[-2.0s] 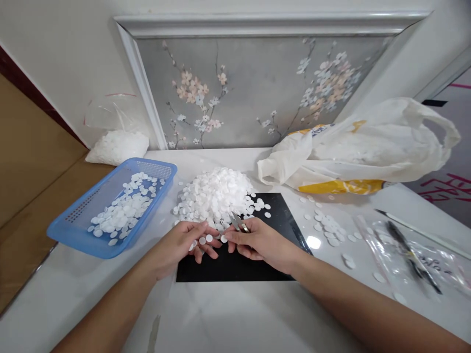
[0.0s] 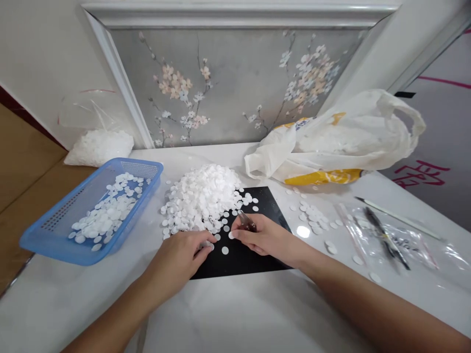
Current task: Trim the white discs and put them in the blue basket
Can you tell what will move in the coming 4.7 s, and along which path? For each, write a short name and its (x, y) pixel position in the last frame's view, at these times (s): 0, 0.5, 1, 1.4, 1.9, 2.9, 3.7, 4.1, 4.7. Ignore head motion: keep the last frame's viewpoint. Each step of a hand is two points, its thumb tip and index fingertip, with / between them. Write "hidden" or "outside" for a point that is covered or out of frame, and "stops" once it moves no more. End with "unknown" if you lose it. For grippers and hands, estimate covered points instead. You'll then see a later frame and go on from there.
metal nail clippers: (247, 222) (254, 214) (247, 222) (248, 224) (251, 219) (247, 237) (231, 240) stops
first handful of white discs: (207, 245) (224, 249) (211, 239) (210, 250) (221, 239) (215, 235) (222, 241) stops
left hand: (211, 245)/(216, 246) (225, 249)/(224, 251) (225, 235)/(220, 242) (215, 225)/(222, 238) (226, 234)/(223, 244) (219, 231)/(220, 235) (225, 237)/(228, 238) (227, 239)/(232, 242) (226, 239)/(231, 246)
right hand: (231, 232)/(238, 236) (238, 225)/(245, 230) (232, 235)/(234, 235) (232, 235)/(234, 239) (235, 226)/(238, 233) (240, 218)/(229, 232) (233, 243)/(219, 228) stops

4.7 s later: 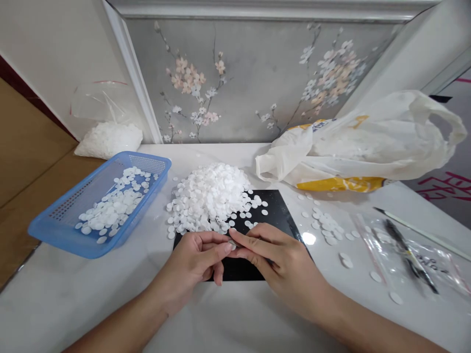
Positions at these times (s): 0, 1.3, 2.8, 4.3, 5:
metal nail clippers: (239, 244) (236, 255) (255, 245) (241, 236) (253, 245)
first handful of white discs: (231, 246) (228, 257) (221, 255) (110, 202) hidden
left hand: (234, 242)/(238, 249) (232, 254)/(235, 263) (231, 234)/(226, 254) (128, 199)/(129, 203) (233, 247)/(231, 250)
right hand: (245, 248)/(228, 232) (244, 256)/(222, 244) (232, 250)/(234, 250) (228, 235)/(228, 239) (240, 242)/(237, 237)

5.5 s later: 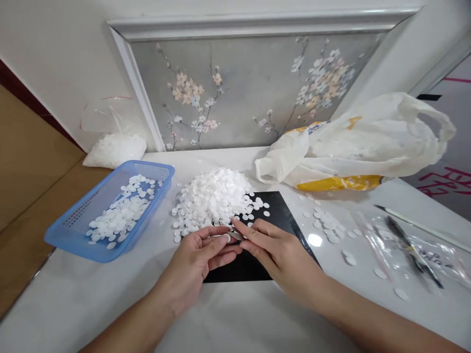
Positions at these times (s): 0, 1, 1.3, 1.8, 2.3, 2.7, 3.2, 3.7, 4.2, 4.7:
metal nail clippers: (237, 235) (236, 239) (235, 241) (234, 246) (234, 247) (235, 240) (243, 239) (249, 238) (255, 237) (263, 230)
second handful of white discs: (227, 237) (224, 237) (225, 241) (226, 244) (227, 245) (227, 242) (209, 230) (216, 238) (222, 244) (228, 250)
left hand: (229, 234)/(229, 230) (228, 234)/(235, 239) (229, 239)/(235, 244) (230, 241)/(236, 249) (230, 242)/(236, 252) (231, 239)/(235, 250) (211, 221)/(208, 238) (221, 239)/(221, 241) (231, 254)/(232, 257) (228, 237)/(226, 245)
right hand: (247, 241)/(230, 220) (247, 247)/(231, 226) (248, 248)/(230, 228) (249, 249)/(230, 232) (247, 250)/(229, 233) (249, 247)/(230, 229) (266, 212)/(260, 219) (256, 221)/(256, 227) (248, 242)/(242, 246) (254, 234)/(259, 239)

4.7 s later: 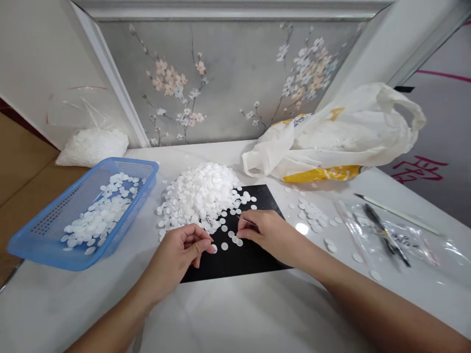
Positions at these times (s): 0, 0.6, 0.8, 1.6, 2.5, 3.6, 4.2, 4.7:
metal nail clippers: (249, 227) (247, 226) (243, 228) (248, 222) (241, 236) (246, 222) (245, 227) (241, 232)
second handful of white discs: (213, 249) (211, 243) (222, 249) (201, 245) (198, 248) (215, 242) (217, 246) (194, 231)
left hand: (212, 236)/(212, 245) (208, 228)/(218, 235) (219, 235)/(226, 246) (202, 222)/(204, 245) (210, 248)/(209, 256) (217, 234)/(216, 250) (222, 241)/(222, 248) (197, 224)/(199, 221)
right hand: (240, 230)/(245, 236) (237, 239)/(237, 242) (223, 246)/(227, 246) (237, 228)/(236, 234) (230, 241)/(227, 242) (226, 235)/(228, 237) (227, 234)/(229, 232) (233, 232)/(225, 237)

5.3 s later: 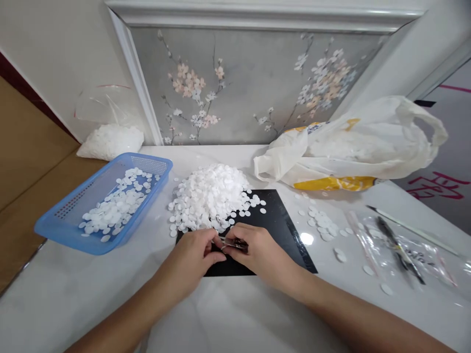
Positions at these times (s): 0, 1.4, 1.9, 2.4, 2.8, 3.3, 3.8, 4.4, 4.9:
metal nail clippers: (234, 243) (247, 229) (239, 247) (243, 251) (243, 234) (239, 245) (264, 225) (262, 232) (271, 218)
second handful of white discs: hidden (211, 249) (197, 225) (210, 253) (187, 238) (181, 233) (214, 235) (229, 241) (228, 240)
left hand: (222, 251)/(219, 252) (221, 222)/(229, 236) (203, 214)/(204, 214) (220, 227)/(225, 246) (200, 214)/(199, 231) (192, 211)/(195, 229) (224, 235)/(226, 237) (231, 242)/(230, 245) (232, 238)/(227, 245)
right hand: (229, 248)/(231, 252) (232, 237)/(237, 245) (230, 248)/(226, 249) (237, 246)/(225, 251) (233, 231)/(224, 234) (233, 247)/(228, 247) (254, 226)/(252, 231) (253, 239)/(256, 238) (253, 227)/(253, 230)

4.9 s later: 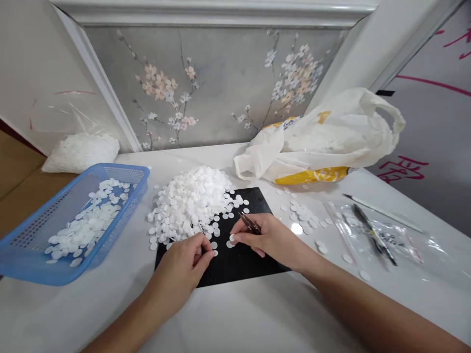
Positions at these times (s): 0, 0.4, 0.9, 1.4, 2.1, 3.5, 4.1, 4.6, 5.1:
metal nail clippers: (250, 224) (243, 231) (242, 235) (248, 233) (243, 233) (218, 250) (217, 249) (230, 245) hidden
second handful of white discs: (210, 251) (212, 251) (205, 258) (200, 255) (216, 254) (212, 252) (213, 250) (212, 249) (188, 255)
left hand: (213, 249)/(209, 257) (217, 246)/(215, 247) (210, 236)/(222, 250) (207, 236)/(210, 253) (221, 250)/(215, 258) (215, 248)/(220, 256) (215, 246)/(219, 255) (216, 246)/(221, 250) (200, 239)/(199, 253)
right hand: (233, 236)/(235, 238) (223, 244)/(230, 251) (222, 249)/(228, 256) (236, 236)/(232, 237) (226, 240)/(229, 252) (227, 258)/(211, 238) (226, 256)/(210, 237) (233, 240)/(220, 225) (246, 218)/(243, 227)

